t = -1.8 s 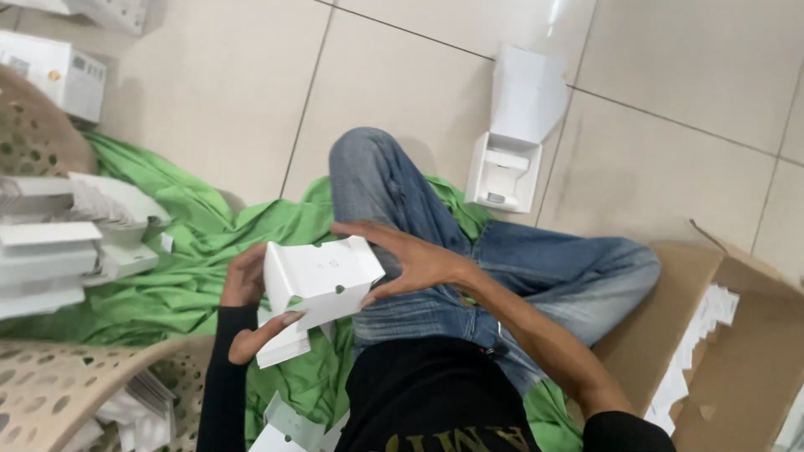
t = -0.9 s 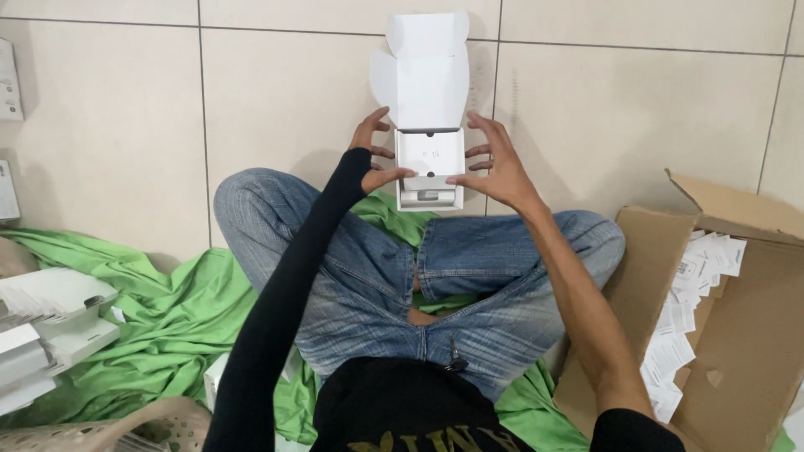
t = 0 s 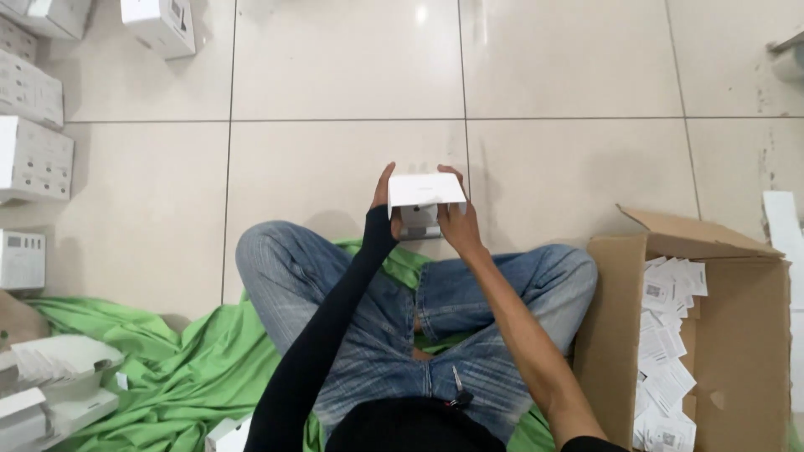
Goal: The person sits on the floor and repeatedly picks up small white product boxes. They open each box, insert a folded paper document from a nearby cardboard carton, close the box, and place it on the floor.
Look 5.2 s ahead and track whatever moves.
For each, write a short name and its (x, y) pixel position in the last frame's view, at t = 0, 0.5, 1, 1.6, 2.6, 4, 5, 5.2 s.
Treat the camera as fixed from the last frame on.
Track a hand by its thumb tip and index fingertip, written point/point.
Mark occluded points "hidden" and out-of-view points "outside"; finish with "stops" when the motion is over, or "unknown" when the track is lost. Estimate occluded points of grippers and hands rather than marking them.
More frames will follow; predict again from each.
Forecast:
white product box: (422, 207) (426, 219) (438, 204) (436, 230) (463, 75) hidden hidden hidden
white product box: (35, 159) (35, 159) (35, 159) (35, 159) (35, 159) (174, 119) (437, 232) (432, 241)
left hand: (391, 205)/(389, 165) (383, 215)/(412, 189) (418, 240)/(405, 205) (421, 217)/(396, 193) (440, 225)/(424, 178) (148, 175)/(74, 127) (423, 204)/(421, 201) (417, 197)/(419, 191)
right hand: (444, 197)/(443, 167) (490, 226)/(452, 198) (453, 241)/(470, 202) (452, 219)/(467, 197) (441, 224)/(452, 184) (240, 90)/(232, 103) (453, 261)/(462, 261) (452, 280)/(459, 278)

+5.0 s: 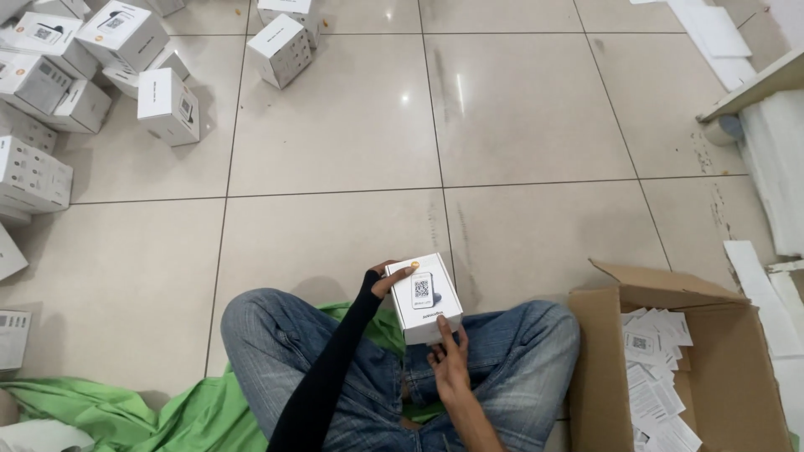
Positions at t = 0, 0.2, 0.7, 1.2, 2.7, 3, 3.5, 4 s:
white product box: (425, 296) (419, 305) (409, 266) stops
bunch of folded paper leaflets: hidden hidden hidden hidden (639, 291) (646, 351) (636, 286) (643, 343)
left hand: (409, 270)/(407, 267) (403, 263)/(405, 258) (364, 257)/(372, 245) (396, 281)/(377, 249) (666, 291)/(662, 285) (669, 343)/(669, 340) (666, 285)/(657, 284) (677, 341)/(673, 338)
right hand: (441, 324)/(451, 324) (442, 344)/(449, 342) (410, 266)/(412, 235) (555, 335)/(563, 308) (701, 377)/(701, 361) (719, 386)/(728, 375) (666, 337)/(690, 330) (703, 357)/(703, 356)

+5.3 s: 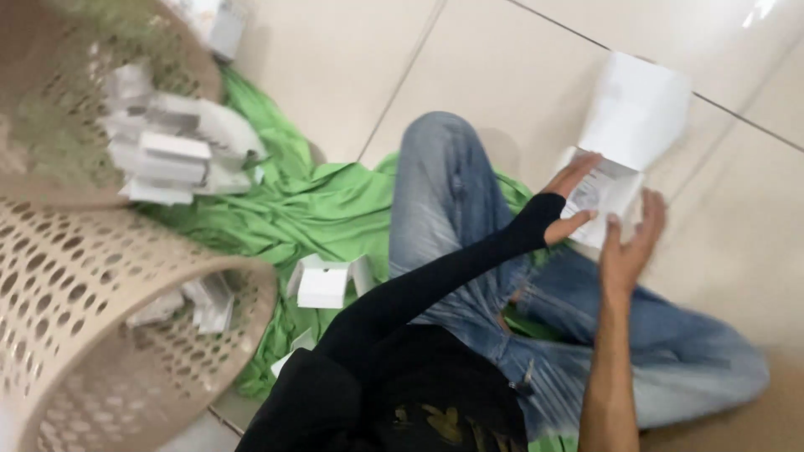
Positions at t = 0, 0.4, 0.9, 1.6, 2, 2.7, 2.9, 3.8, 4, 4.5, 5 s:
white product box: (598, 195) (587, 181) stops
white cardboard tray insert: hidden hidden (183, 140) (485, 154) (582, 229) (578, 207) (575, 206) (593, 161) stops
white notched cardboard insert: hidden hidden hidden hidden hidden hidden hidden (331, 278) (326, 290) (333, 264) (612, 209)
bunch of folded paper leaflets: (583, 197) (555, 191) (555, 191) hidden hidden hidden hidden hidden hidden hidden hidden
left hand: (591, 214)/(595, 157) (260, 99)/(230, 72) (173, 142)/(125, 150) (371, 148)/(388, 123) (586, 221)/(589, 154) (603, 185)/(617, 168) (591, 180)/(596, 167) (329, 297)/(325, 258) (330, 301)/(325, 268) (298, 285)/(299, 231) (577, 206)/(601, 148)
right hand: (614, 218)/(647, 191) (330, 115)/(319, 75) (285, 133)/(281, 120) (464, 170)/(485, 131) (642, 235)/(650, 214) (640, 205)/(652, 188) (631, 200)/(641, 187) (338, 276)/(329, 251) (341, 290)/(334, 264) (368, 279)/(357, 235) (653, 249)/(683, 193)

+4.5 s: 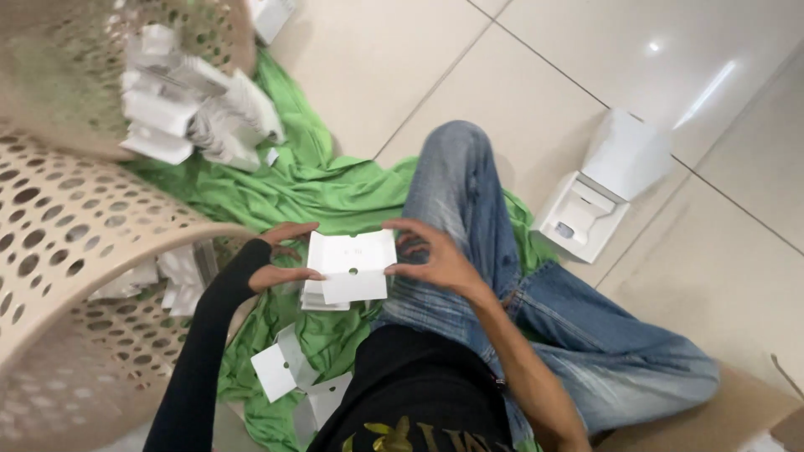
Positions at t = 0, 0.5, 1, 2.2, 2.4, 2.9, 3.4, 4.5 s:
white product box: (582, 216) (582, 216) (582, 216) (582, 216) (582, 216) (610, 197) (639, 196) (625, 209)
white notched cardboard insert: (352, 264) (608, 237) (598, 210) (604, 210) (604, 209) (616, 200) hidden hidden
left hand: (317, 281)/(321, 228) (584, 230)/(605, 184) (585, 216)/(603, 169) (576, 210)/(603, 172) (575, 209)/(608, 169) (663, 144)/(615, 79) (610, 187)/(647, 138) (622, 195)/(630, 157)
right hand: (391, 279)/(385, 236) (642, 272)/(666, 228) (618, 236)/(644, 198) (624, 234)/(651, 200) (625, 231)/(655, 198) (674, 162)/(687, 160) (670, 205)/(701, 174) (645, 222)/(687, 196)

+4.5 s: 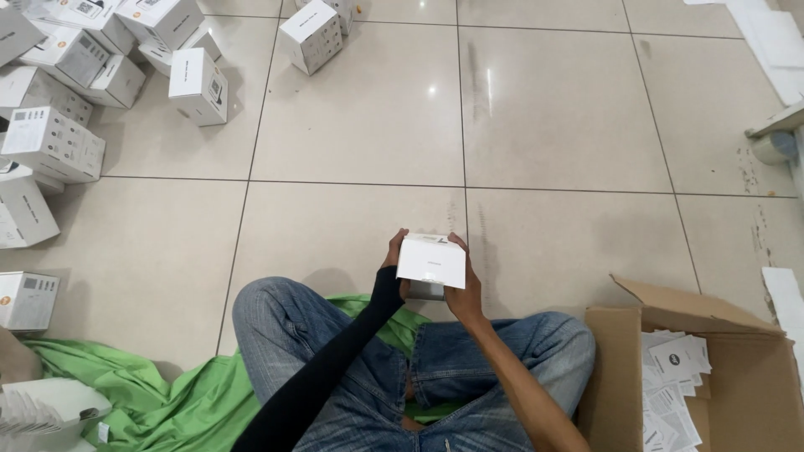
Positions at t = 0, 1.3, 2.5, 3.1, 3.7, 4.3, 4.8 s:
white product box: (431, 264) (429, 298) (448, 289) hidden hidden hidden hidden
white product box: (28, 301) (28, 301) (28, 301) (28, 301) (2, 283) (261, 251) (436, 276)
left hand: (415, 259)/(402, 228) (406, 323)/(393, 280) (433, 358)/(443, 354) (214, 252)/(175, 217) (52, 257)/outside (245, 240)/(207, 212) (409, 283)/(397, 264)
right hand: (445, 268)/(452, 235) (446, 324)/(458, 294) (453, 360)/(445, 349) (285, 282)/(271, 253) (147, 322)/(134, 311) (256, 244)/(272, 210) (464, 300)/(470, 296)

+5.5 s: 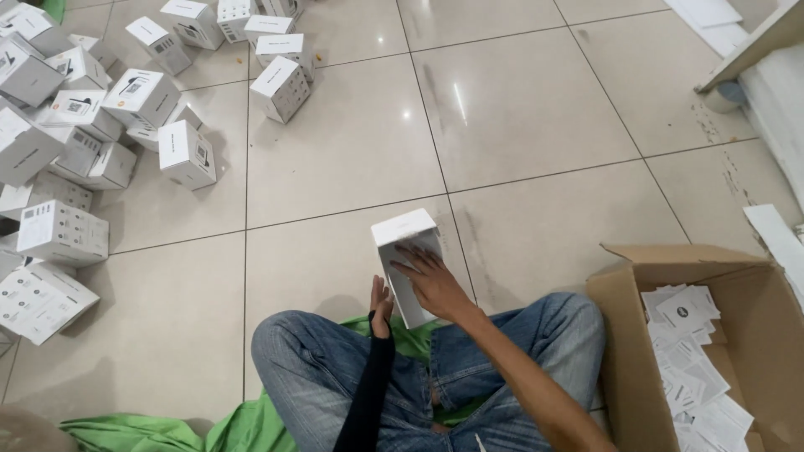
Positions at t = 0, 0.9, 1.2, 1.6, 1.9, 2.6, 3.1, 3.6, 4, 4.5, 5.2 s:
white product box: (410, 270) (439, 278) stops
folded paper leaflets with round logo: hidden (677, 303) (672, 299) (716, 347) (690, 305) (692, 303) (670, 269) (697, 284) (663, 319) (608, 351) (543, 338)
folded paper leaflet with QR code: hidden (665, 370) (665, 370) (665, 370) (665, 370) (665, 370) (665, 370) (685, 370) (754, 369) (649, 323) hidden
left hand: (384, 297)/(375, 277) (507, 301)/(495, 258) (577, 316)/(589, 280) (694, 340)/(691, 321) (679, 297)/(670, 299) (680, 283)/(673, 281) (662, 248)/(652, 244) (685, 269)/(677, 270) (665, 306)/(661, 290) (610, 342)/(609, 324) (549, 318)/(555, 323)
right hand: (413, 280)/(395, 265) (660, 332)/(705, 318) (660, 307)/(709, 297) (729, 366)/(743, 344) (761, 370)/(761, 355) (734, 353)/(730, 351) (658, 370)/(669, 353) (685, 390)/(688, 374) (739, 388)/(750, 370) (695, 330)/(698, 314) (679, 426)/(728, 389)

